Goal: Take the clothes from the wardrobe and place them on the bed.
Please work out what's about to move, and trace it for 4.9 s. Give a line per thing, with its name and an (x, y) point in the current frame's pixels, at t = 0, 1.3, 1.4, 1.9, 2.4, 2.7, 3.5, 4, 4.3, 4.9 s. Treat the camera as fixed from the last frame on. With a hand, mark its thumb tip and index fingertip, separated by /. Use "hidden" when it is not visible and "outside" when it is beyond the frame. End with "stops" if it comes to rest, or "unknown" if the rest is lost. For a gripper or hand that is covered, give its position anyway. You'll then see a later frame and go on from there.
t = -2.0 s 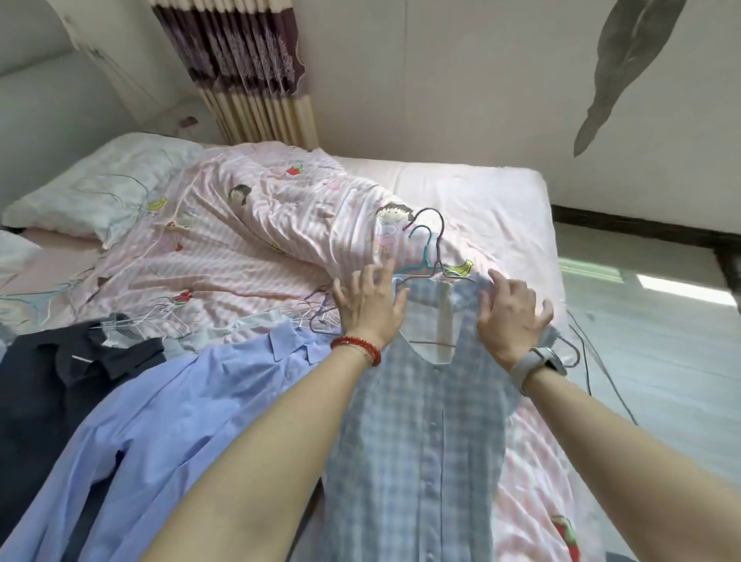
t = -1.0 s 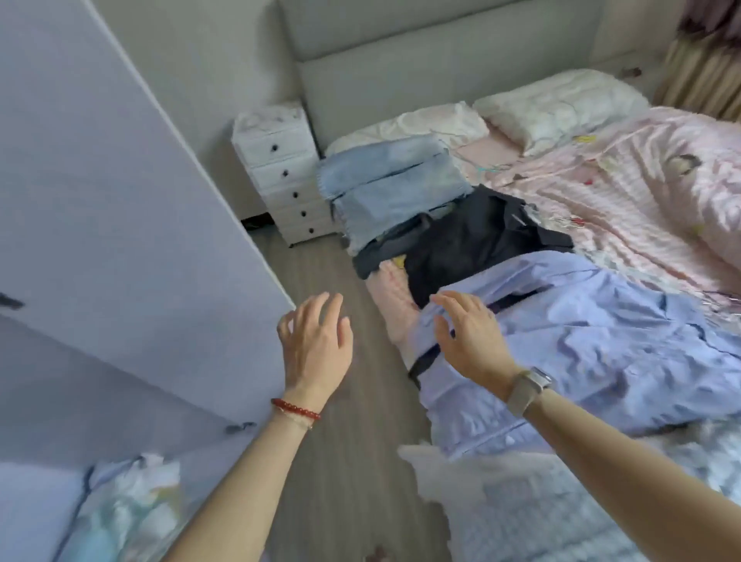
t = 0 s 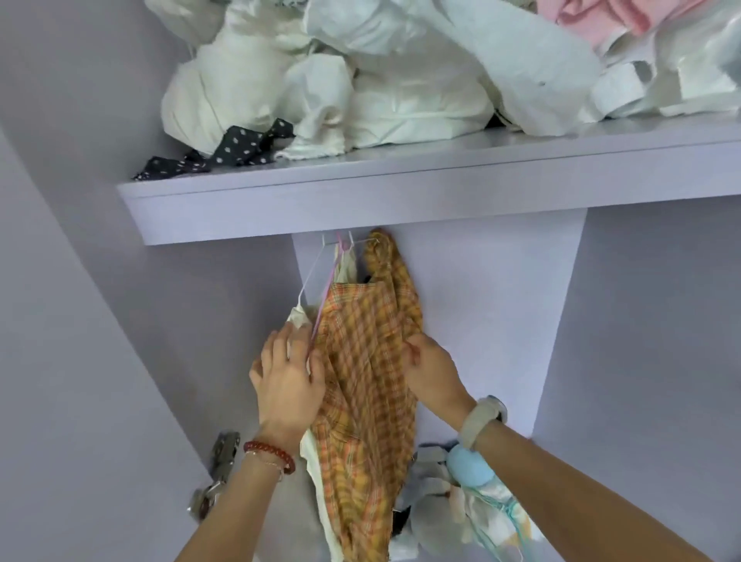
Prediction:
orange plaid shirt on hanger: (365, 388) (423, 384) (421, 382) (492, 468) outside hidden hidden hidden hidden hidden
left hand: (312, 354)/(304, 326) (320, 356)/(315, 322) (323, 355)/(317, 322) (463, 371)/(449, 331) outside unknown
right hand: (404, 345)/(400, 357) (423, 283)/(430, 301) (429, 277)/(437, 296) (583, 473)/(592, 485) unknown

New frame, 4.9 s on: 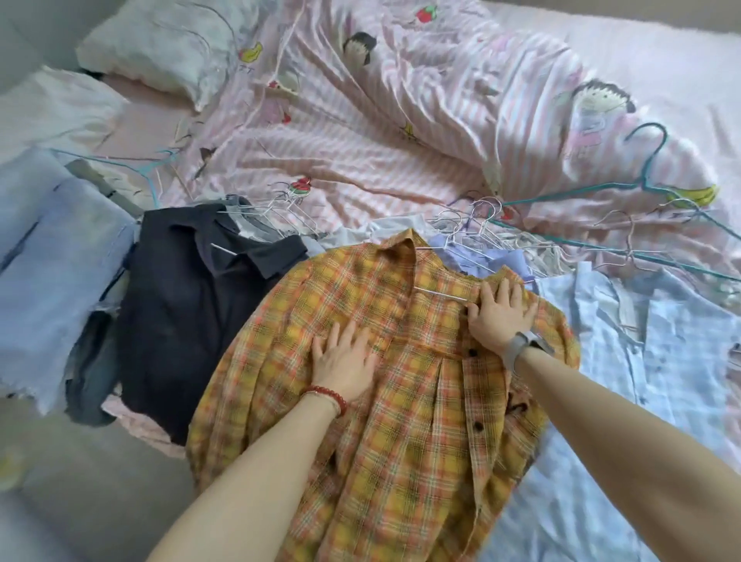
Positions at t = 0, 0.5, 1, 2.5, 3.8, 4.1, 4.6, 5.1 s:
orange plaid shirt on hanger: (399, 417) outside stops
left hand: (372, 348)/(365, 321) outside/(51, 534) unknown
right hand: (473, 302)/(484, 282) (175, 460)/(170, 417) unknown

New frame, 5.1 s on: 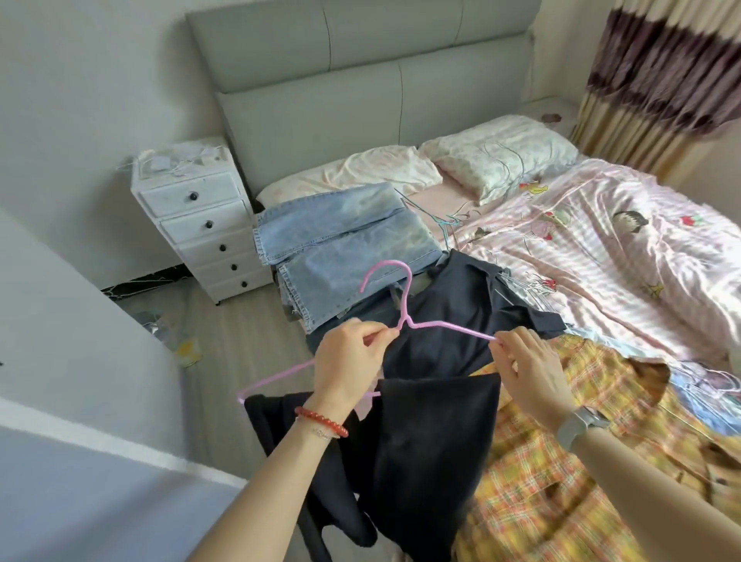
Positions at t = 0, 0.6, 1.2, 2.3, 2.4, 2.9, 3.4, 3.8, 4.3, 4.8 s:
black shorts on pink hanger: (394, 452) (309, 299) (339, 245) stops
left hand: (393, 328)/(391, 330) (296, 171)/(275, 162) (369, 243)/(360, 230) (327, 347)/(313, 328) (311, 400)/(295, 381) outside unknown
right hand: (493, 341)/(495, 345) (393, 233)/(392, 240) (427, 217)/(426, 215) (353, 311)/(344, 297) (337, 360)/(325, 345) outside unknown

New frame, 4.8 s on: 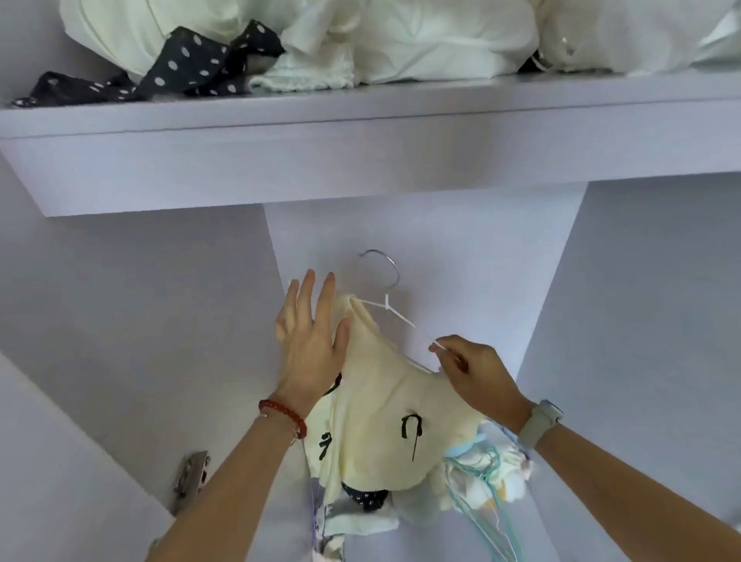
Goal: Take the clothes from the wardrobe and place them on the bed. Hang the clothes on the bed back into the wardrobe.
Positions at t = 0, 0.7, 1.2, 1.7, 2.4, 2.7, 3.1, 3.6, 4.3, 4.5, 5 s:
cream dress with black bows on hanger: (382, 411) outside outside hidden hidden hidden hidden hidden hidden hidden hidden
left hand: (343, 317)/(329, 278) outside unknown
right hand: (441, 348)/(431, 350) outside unknown

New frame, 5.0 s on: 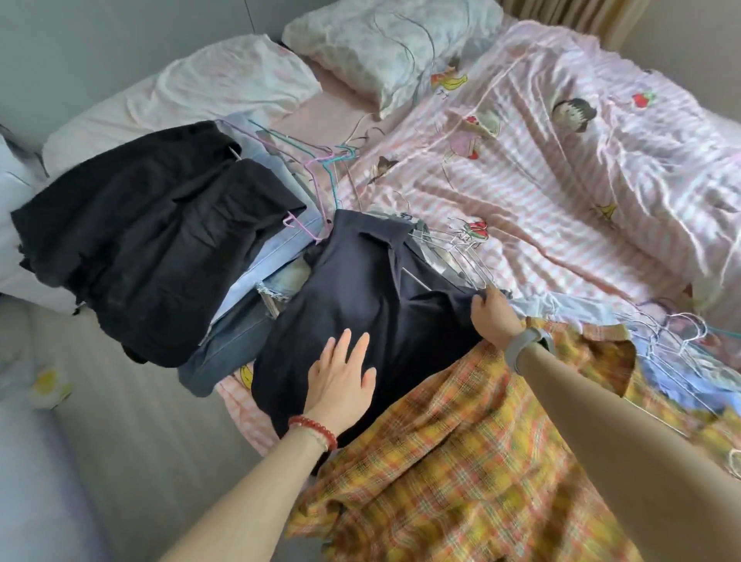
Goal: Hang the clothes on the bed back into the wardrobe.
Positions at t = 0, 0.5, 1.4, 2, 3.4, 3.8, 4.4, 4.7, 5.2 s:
black polo shirt on hanger: (365, 319) (362, 321) outside hidden hidden hidden hidden hidden hidden
grey dog-print T-shirt on hanger: hidden hidden (359, 339) (359, 339) (359, 339) (359, 339) (359, 339) (359, 339) (372, 324)
left hand: (370, 364)/(362, 329) (373, 366)/(369, 337) outside unknown
right hand: (478, 296)/(481, 296) (459, 273)/(456, 281) outside unknown

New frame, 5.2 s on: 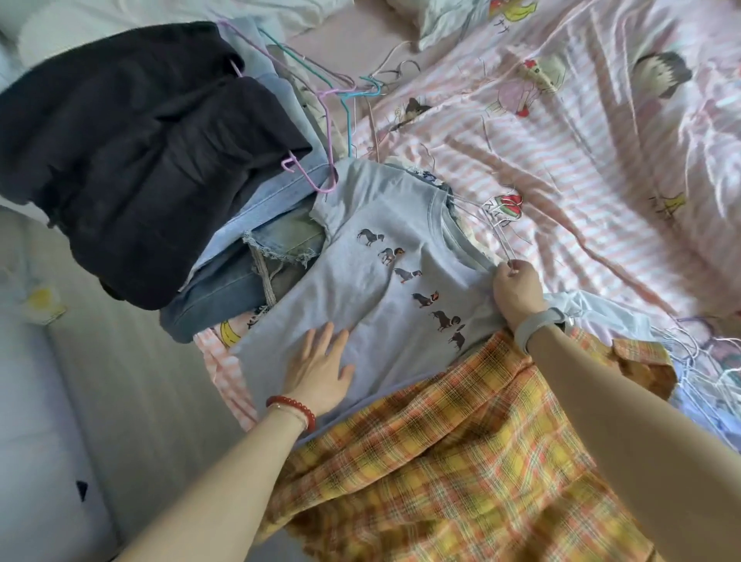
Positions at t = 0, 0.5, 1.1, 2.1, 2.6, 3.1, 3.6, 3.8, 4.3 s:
grey dog-print T-shirt on hanger: (370, 295) (358, 331) outside hidden hidden hidden hidden hidden hidden
left hand: (348, 360)/(344, 326) (346, 249)/(336, 219) outside unknown
right hand: (501, 264)/(500, 270) (504, 281)/(501, 304) outside/(140, 518) unknown

